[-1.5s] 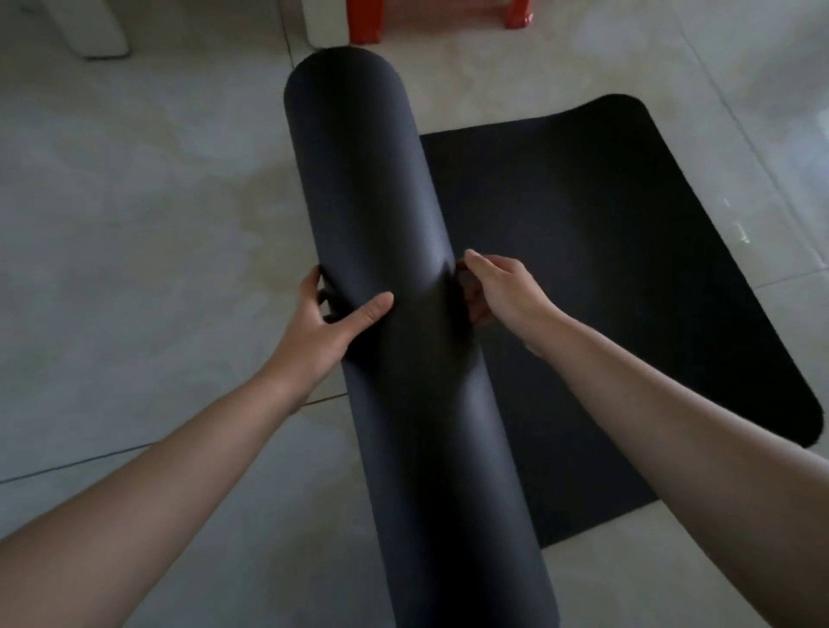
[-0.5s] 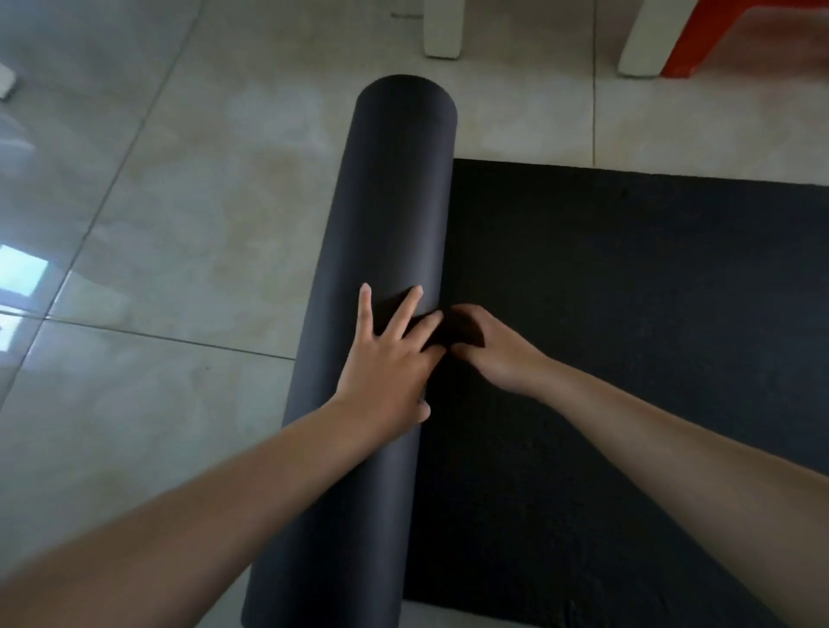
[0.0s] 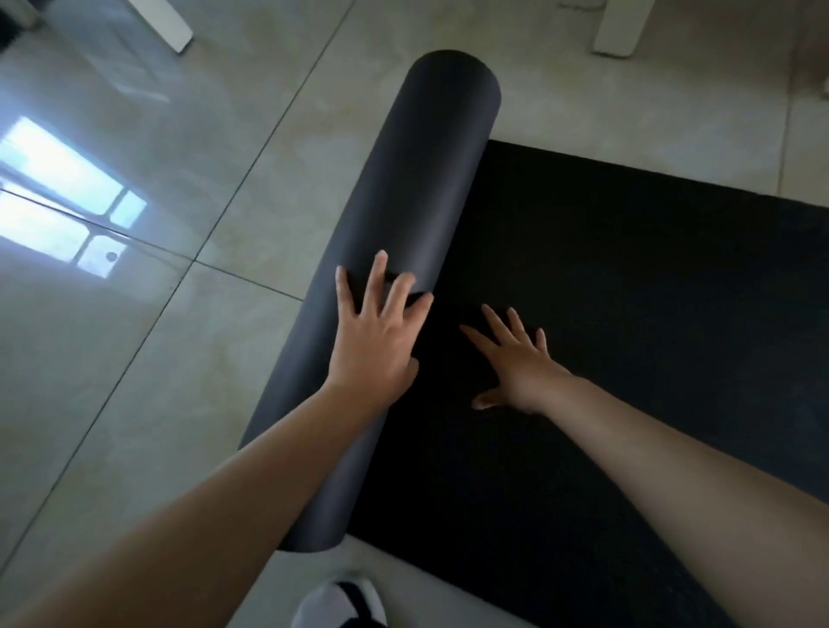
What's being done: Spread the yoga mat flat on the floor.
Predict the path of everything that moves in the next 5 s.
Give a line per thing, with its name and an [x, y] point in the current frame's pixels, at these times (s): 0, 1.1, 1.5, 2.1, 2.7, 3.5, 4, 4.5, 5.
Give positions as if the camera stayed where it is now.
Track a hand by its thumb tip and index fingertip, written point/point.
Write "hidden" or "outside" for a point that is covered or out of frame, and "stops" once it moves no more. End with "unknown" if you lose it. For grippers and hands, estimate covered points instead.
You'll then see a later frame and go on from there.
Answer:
black yoga mat: [531, 337] [438, 314] [424, 300] [553, 336] [625, 394] [469, 340] [387, 302] [412, 300] [510, 312]
left hand: [415, 352]/[424, 298] [284, 298]/[209, 231] [261, 304]/[260, 288] [425, 351]/[400, 308] [439, 386]/[425, 347] [303, 396]/[308, 336] [230, 342]/[212, 281] [225, 328]/[213, 240] [331, 302]/[378, 239]
right hand: [479, 407]/[462, 323] [366, 350]/[375, 303] [301, 293]/[324, 305] [426, 354]/[450, 344] [484, 398]/[507, 376] [388, 370]/[377, 342] [370, 417]/[360, 335] [404, 418]/[400, 334] [549, 440]/[546, 345]

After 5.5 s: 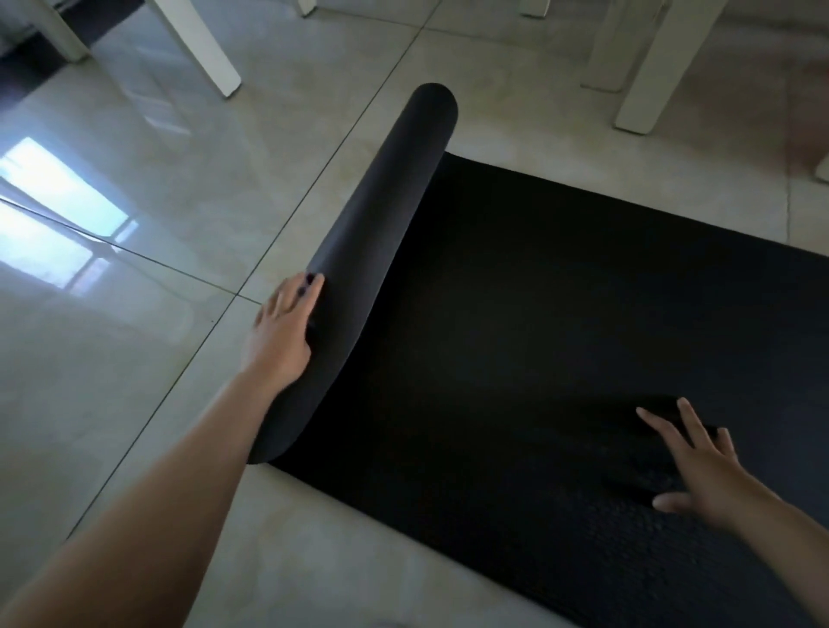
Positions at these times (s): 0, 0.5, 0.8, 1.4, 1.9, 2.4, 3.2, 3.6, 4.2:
black yoga mat: [531, 363] [498, 344] [476, 322] [465, 327] outside stops
left hand: [290, 334]/[315, 275] [340, 374]/[366, 338] [287, 329]/[305, 303] [249, 318]/[265, 270] [417, 392]/[424, 358] [577, 613]/[584, 499] outside/[483, 604] [553, 595]/[567, 484] [582, 495]/[557, 474]
right hand: [660, 507]/[640, 411] [429, 404]/[424, 334] [421, 410]/[401, 336] [420, 409]/[400, 335] [487, 434]/[476, 376] outside/[609, 517] outside/[554, 606] outside/[655, 510] outside

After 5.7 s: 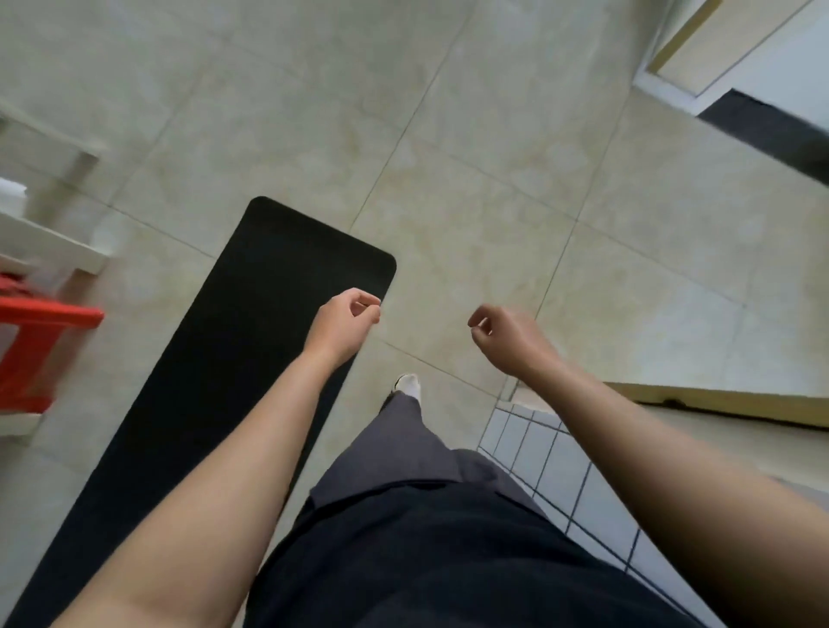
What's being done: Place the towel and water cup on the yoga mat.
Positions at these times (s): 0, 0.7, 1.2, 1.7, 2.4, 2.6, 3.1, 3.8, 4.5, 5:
left hand: [376, 310]/[381, 308] outside outside outside outside outside outside outside outside outside
right hand: [477, 324]/[471, 323] outside outside outside outside outside outside outside outside outside

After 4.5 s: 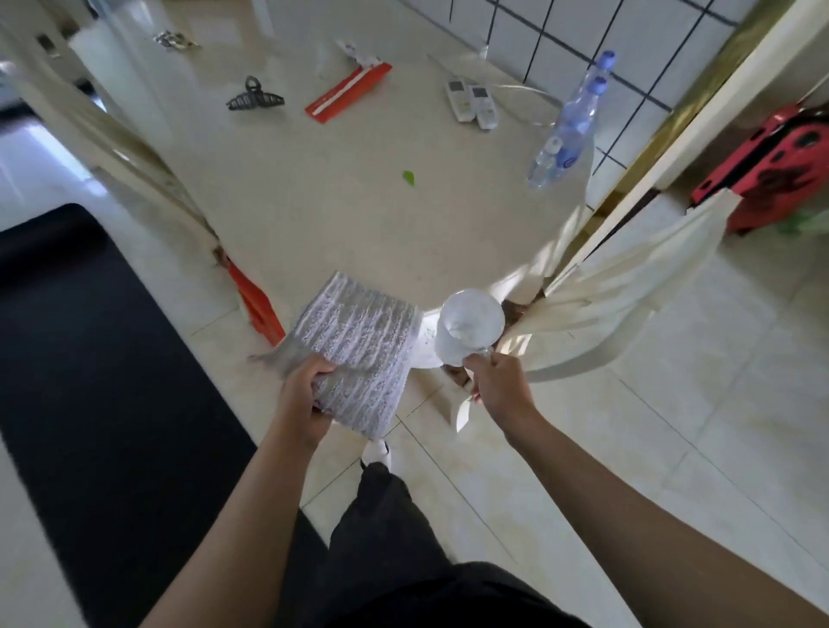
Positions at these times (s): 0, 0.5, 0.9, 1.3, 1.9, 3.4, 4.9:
folded grey ribbed towel: [352, 352] [316, 610] outside outside outside [295, 599] [298, 610]
clear water cup with handle: [468, 328] [466, 567] outside outside outside outside outside
left hand: [338, 369]/[338, 353] outside/[307, 595] outside outside outside [299, 613]/[302, 587] outside
right hand: [467, 362]/[473, 381] [472, 615]/outside outside outside outside outside outside

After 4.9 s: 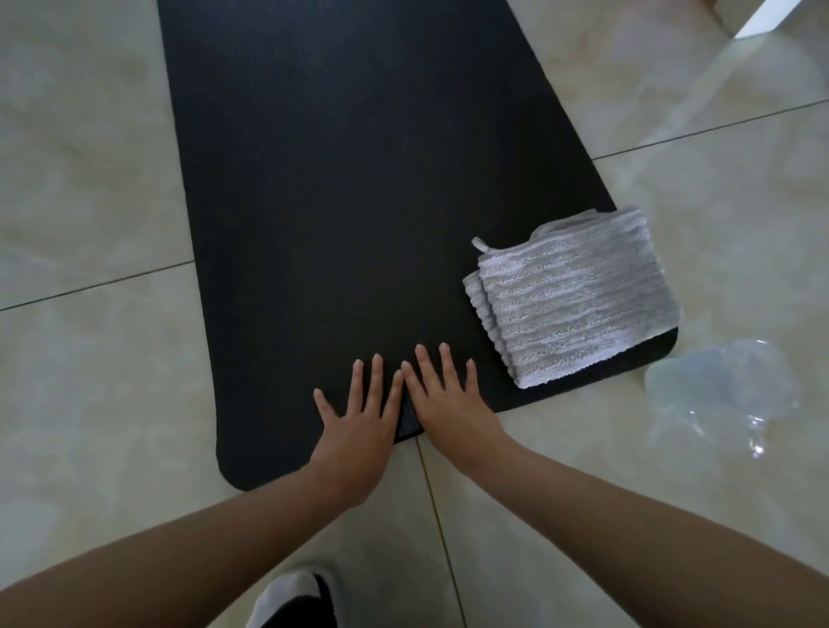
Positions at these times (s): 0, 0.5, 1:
left hand: [379, 432]/[393, 370] [439, 435]/[400, 355] [378, 411]/[372, 356]
right hand: [435, 407]/[423, 390] [433, 408]/[426, 353] [454, 428]/[456, 405]

